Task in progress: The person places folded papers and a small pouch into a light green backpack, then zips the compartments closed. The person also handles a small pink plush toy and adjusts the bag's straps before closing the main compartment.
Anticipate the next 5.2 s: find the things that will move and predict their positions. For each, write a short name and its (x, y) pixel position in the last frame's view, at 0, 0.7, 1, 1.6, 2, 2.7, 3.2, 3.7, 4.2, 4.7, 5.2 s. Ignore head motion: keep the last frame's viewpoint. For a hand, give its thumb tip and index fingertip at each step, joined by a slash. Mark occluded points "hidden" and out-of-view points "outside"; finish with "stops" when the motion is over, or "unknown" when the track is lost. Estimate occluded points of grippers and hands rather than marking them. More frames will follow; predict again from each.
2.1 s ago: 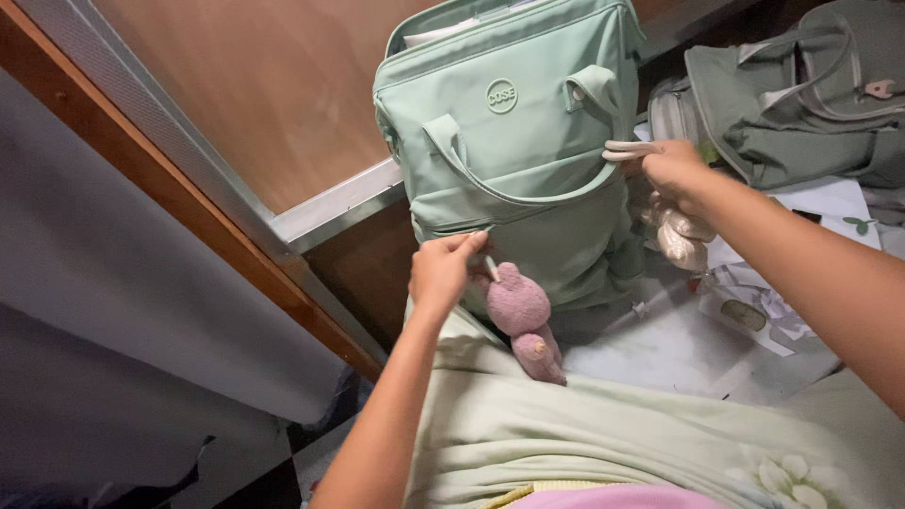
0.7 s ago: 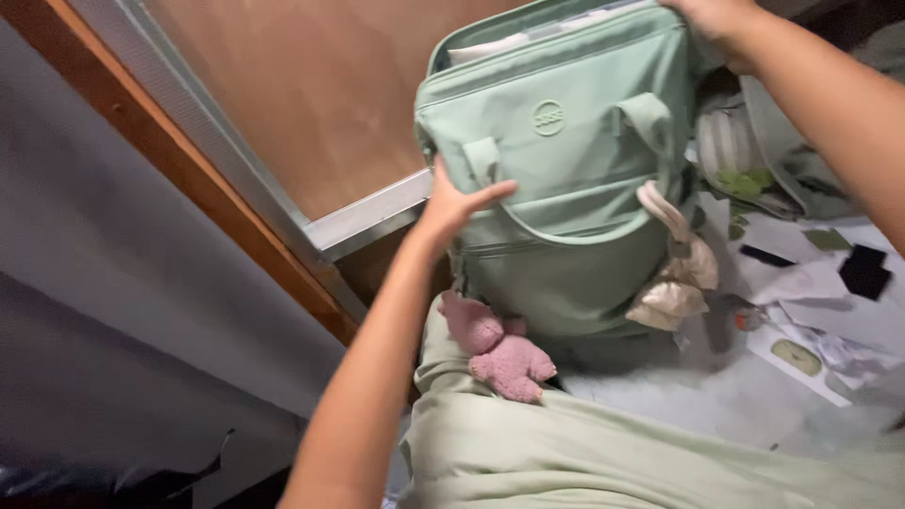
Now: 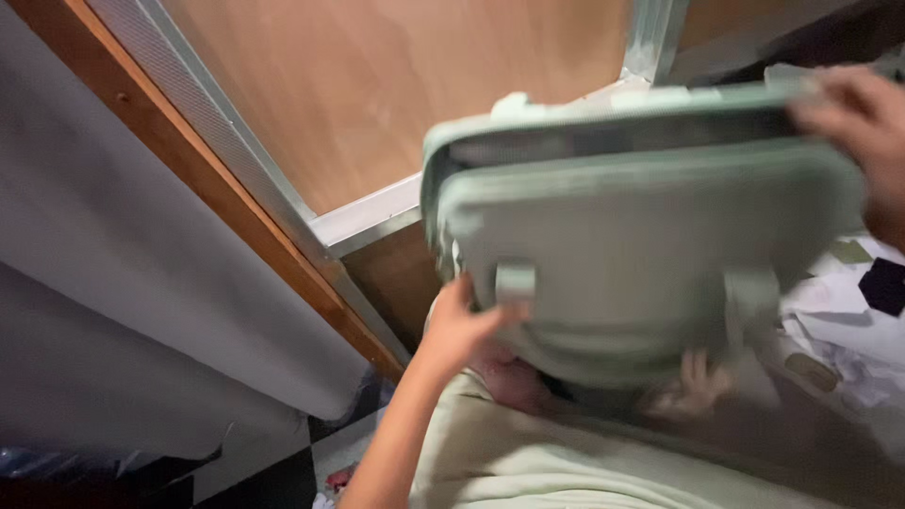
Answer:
light green backpack: (629, 240) (662, 348) (659, 361) (664, 368) (676, 389) (685, 386) (670, 368) (685, 362) (620, 234) (606, 199) (597, 192)
pink plush toy keychain: (512, 382) hidden hidden hidden hidden hidden hidden hidden (501, 365) (520, 349) (514, 346)
beige puffy bow charm: (693, 389) hidden hidden hidden hidden hidden hidden hidden (697, 386) (663, 365) (654, 361)
left hand: (520, 309)/(503, 270) (396, 353)/(422, 361) (563, 205)/(568, 220) (540, 264)/(546, 253) (542, 312)/(532, 300) (537, 311)/(535, 301) (582, 262)/(599, 257) (458, 369)/(456, 302) (448, 152)/(480, 141) (451, 153)/(453, 140) (443, 172)/(449, 172)

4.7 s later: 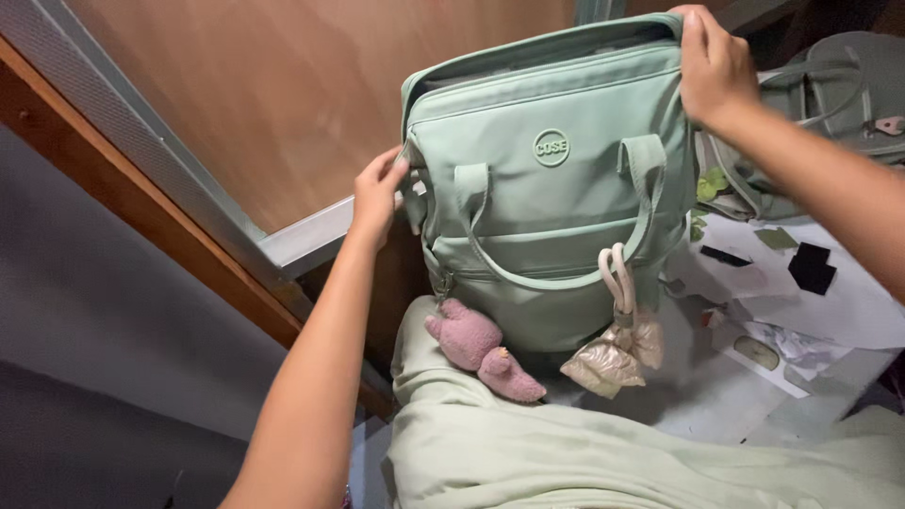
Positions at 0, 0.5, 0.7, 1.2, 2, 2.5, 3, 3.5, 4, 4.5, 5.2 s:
left hand: (401, 162)/(402, 150) (395, 181)/(400, 182) (411, 186)/(416, 187) (398, 179)/(395, 173) (393, 197)/(388, 189) (402, 202)/(395, 195) (402, 192)/(395, 182) (392, 176)/(394, 162) (400, 179)/(395, 157) (388, 151)/(385, 123) (392, 152)/(391, 137)
right hand: (690, 19)/(672, 18) (647, 38)/(645, 7) (650, 28)/(649, 1) (430, 133)/(403, 113) (382, 181)/(373, 172) (387, 165)/(378, 145) (378, 151)/(371, 147) (369, 136)/(365, 135) (377, 99)/(377, 93) (376, 108)/(377, 106) (384, 56)/(397, 40)

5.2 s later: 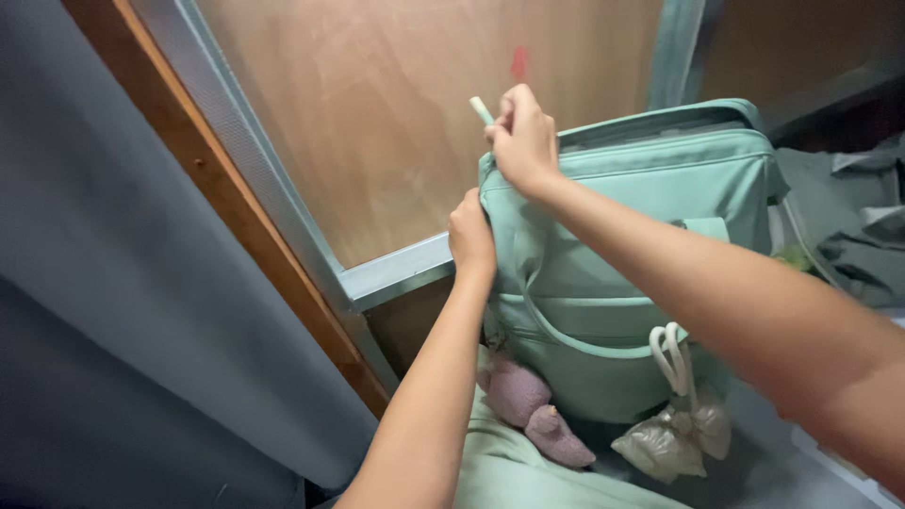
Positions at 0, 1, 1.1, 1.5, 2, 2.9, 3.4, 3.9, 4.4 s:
left hand: (476, 208)/(476, 194) (506, 178)/(494, 149) (507, 179)/(496, 151) (506, 178)/(496, 151) (550, 184)/(533, 150) (553, 183)/(539, 155) stops
right hand: (487, 127)/(502, 115) (523, 133)/(526, 117) (533, 129)/(537, 115) (574, 124)/(577, 114) (570, 133)/(573, 127) (632, 124)/(634, 123) (743, 123)/(757, 108) (761, 85)/(744, 91) (800, 93)/(784, 101)

